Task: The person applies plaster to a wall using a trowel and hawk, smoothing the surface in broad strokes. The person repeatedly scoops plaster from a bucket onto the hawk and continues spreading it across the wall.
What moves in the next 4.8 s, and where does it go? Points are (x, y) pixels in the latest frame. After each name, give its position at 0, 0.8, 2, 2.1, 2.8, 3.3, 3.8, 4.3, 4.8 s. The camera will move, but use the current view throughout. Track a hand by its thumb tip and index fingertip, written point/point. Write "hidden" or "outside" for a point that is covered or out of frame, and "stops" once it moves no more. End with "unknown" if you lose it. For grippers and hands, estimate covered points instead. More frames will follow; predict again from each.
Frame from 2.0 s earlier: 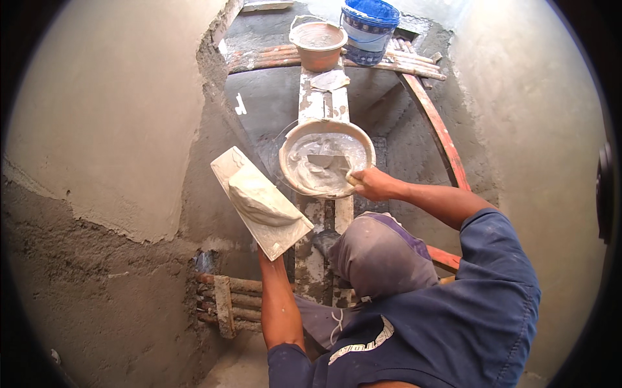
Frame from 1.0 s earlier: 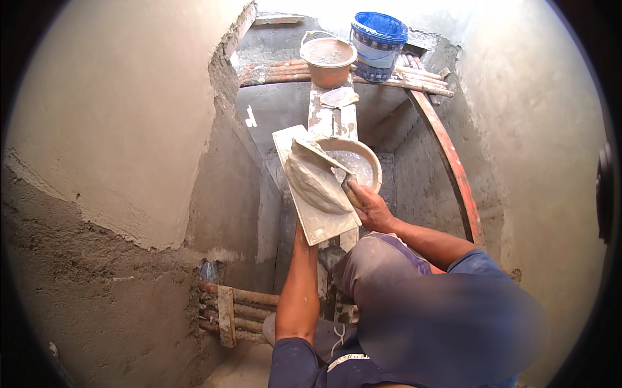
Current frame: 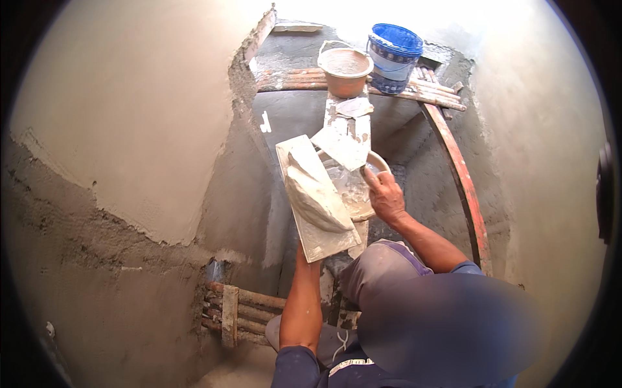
large rectangular plastering float: (317, 198) (213, 323) (149, 375) (145, 383) hidden hidden (182, 380) (199, 357) (186, 364)
small scooping trowel: (345, 151) (351, 179) (345, 182) (338, 186) (326, 195) (327, 196) (339, 192) (349, 183) (341, 197)
left hand: (303, 201)/(311, 192) (226, 320)/(218, 311) (152, 387)/(163, 379) outside/(157, 386) unknown
right hand: (374, 188)/(365, 170) (372, 182)/(365, 171) (353, 192)/(348, 182) (348, 197)/(342, 187) (334, 205)/(326, 198) (335, 204)/(326, 199) (343, 196)/(336, 188) (361, 188)/(354, 179) (354, 203)/(348, 192)

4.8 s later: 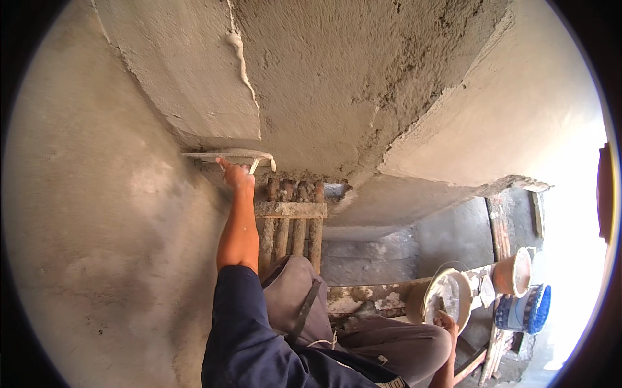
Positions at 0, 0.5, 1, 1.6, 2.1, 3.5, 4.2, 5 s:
large rectangular plastering float: (230, 159) (194, 106) (165, 4) (193, 124) (259, 170) outside (139, 68) (177, 38)
left hand: (217, 159)/(230, 166) (176, 104)/(185, 113) (146, 0)/(160, 11) (203, 121)/(197, 114) (252, 174)/(261, 178) unknown
right hand: (435, 319)/(442, 312) (428, 310)/(430, 302) (420, 307)/(424, 299) (417, 303)/(421, 297) (419, 310)/(422, 304) (415, 291)/(417, 286) (424, 294)/(423, 290) (423, 289)/(421, 286)

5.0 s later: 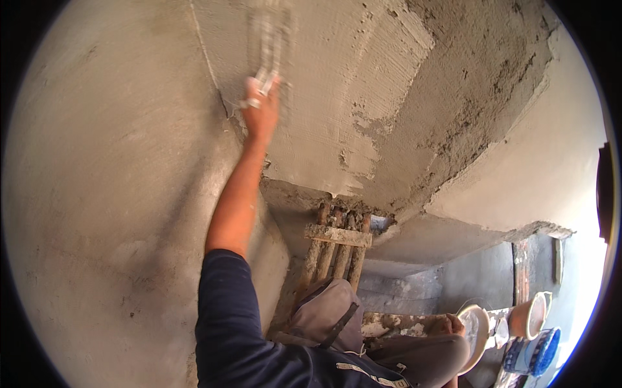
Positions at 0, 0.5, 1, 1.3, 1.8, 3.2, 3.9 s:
large rectangular plastering float: (268, 58) (236, 98) (262, 134) (248, 127) (234, 73) (256, 147) (236, 94)
left hand: (281, 80)/(263, 88) (239, 111)/(226, 115) (270, 149)/(258, 154) (256, 142)/(240, 146) (246, 83)/(228, 90) (263, 161)/(250, 164) (244, 110)/(225, 113)
right hand: (447, 322)/(445, 319) (448, 331)/(447, 328) (449, 335)/(449, 332) (448, 338)/(447, 335) stops

